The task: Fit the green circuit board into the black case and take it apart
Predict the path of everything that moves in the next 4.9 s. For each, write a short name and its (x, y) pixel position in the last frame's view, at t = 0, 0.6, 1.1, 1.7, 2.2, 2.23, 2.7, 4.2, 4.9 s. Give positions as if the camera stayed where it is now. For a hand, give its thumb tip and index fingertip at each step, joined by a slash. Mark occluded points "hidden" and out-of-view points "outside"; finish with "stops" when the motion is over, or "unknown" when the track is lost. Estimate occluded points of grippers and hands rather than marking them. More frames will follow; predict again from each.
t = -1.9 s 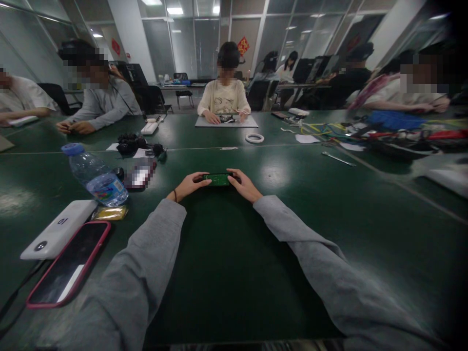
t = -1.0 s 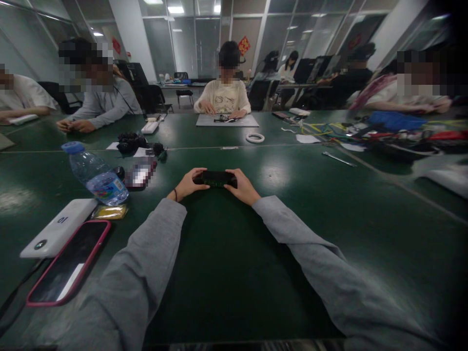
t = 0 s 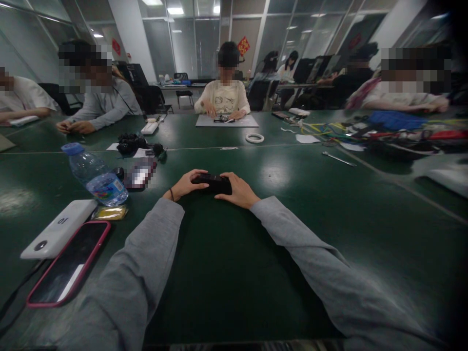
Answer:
black plastic case: (213, 183) (213, 182) (213, 181) (234, 164) (229, 170) (229, 170) (226, 173) stops
left hand: (206, 187)/(207, 172) (206, 190)/(208, 172) (207, 190)/(208, 171) (205, 190)/(208, 172) (204, 186)/(207, 171) (204, 185)/(206, 171) (204, 183)/(205, 172) (208, 186)/(199, 178) (208, 187)/(200, 178)
right hand: (217, 197)/(221, 176) (219, 190)/(221, 177) (219, 190)/(221, 177) (235, 171)/(243, 164) (230, 175)/(237, 167) (230, 176)/(237, 167) (227, 178)/(233, 169) (224, 180)/(231, 168) (222, 181)/(227, 168)

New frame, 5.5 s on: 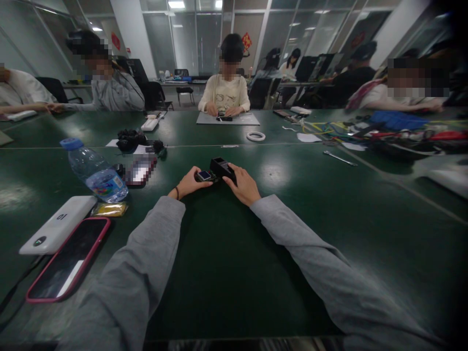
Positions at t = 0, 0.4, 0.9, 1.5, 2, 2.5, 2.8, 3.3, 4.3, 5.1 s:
left hand: (210, 184)/(201, 176) (210, 184)/(201, 176) (209, 184)/(201, 175) (208, 183)/(208, 169) (199, 174)/(196, 163) (200, 173)/(198, 164) stops
right hand: (225, 178)/(228, 164) (226, 180)/(229, 164) (226, 180)/(229, 163) (234, 174)/(238, 161) (237, 170)/(239, 167) (233, 172)/(238, 166) (236, 170)/(237, 170) (242, 167)/(245, 166) (232, 180)/(234, 167) (239, 181)/(224, 169)

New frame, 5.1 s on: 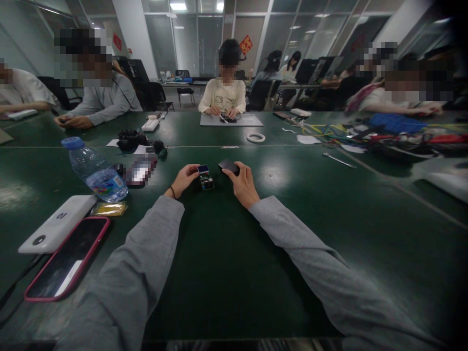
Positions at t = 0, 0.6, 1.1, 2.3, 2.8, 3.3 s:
green circuit board with small display: (205, 177) (206, 177) (207, 181) (343, 207) (390, 223) outside
left hand: (200, 173)/(200, 167) (200, 173)/(200, 167) (202, 176)/(202, 169) (203, 178)/(204, 173) stops
right hand: (239, 182)/(224, 170) (236, 182)/(224, 178) (236, 176)/(229, 170) (334, 212)/(346, 196) unknown

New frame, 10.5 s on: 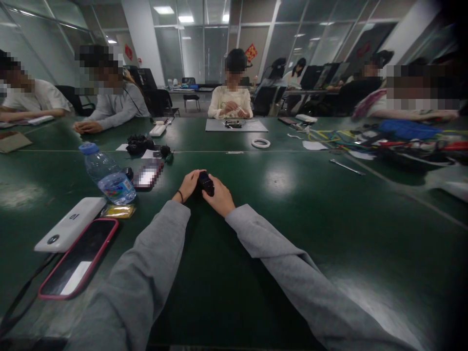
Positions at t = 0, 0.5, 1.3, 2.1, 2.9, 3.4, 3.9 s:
left hand: (200, 171)/(206, 171) (200, 170)/(206, 171) (206, 173)/(206, 174) (203, 171)/(199, 164) (210, 182)/(206, 170) stops
right hand: (205, 191)/(209, 175) (205, 191)/(209, 174) (208, 188)/(213, 174) (209, 181)/(212, 175) stops

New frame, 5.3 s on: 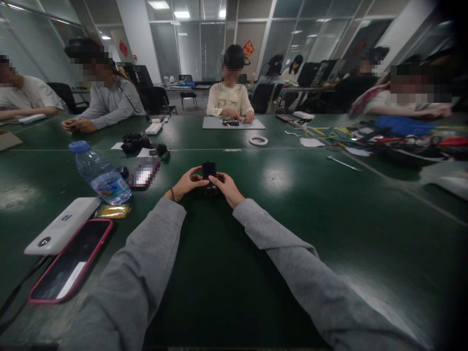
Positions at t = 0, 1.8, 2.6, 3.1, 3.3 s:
left hand: (207, 182)/(204, 167) (202, 170)/(206, 176) stops

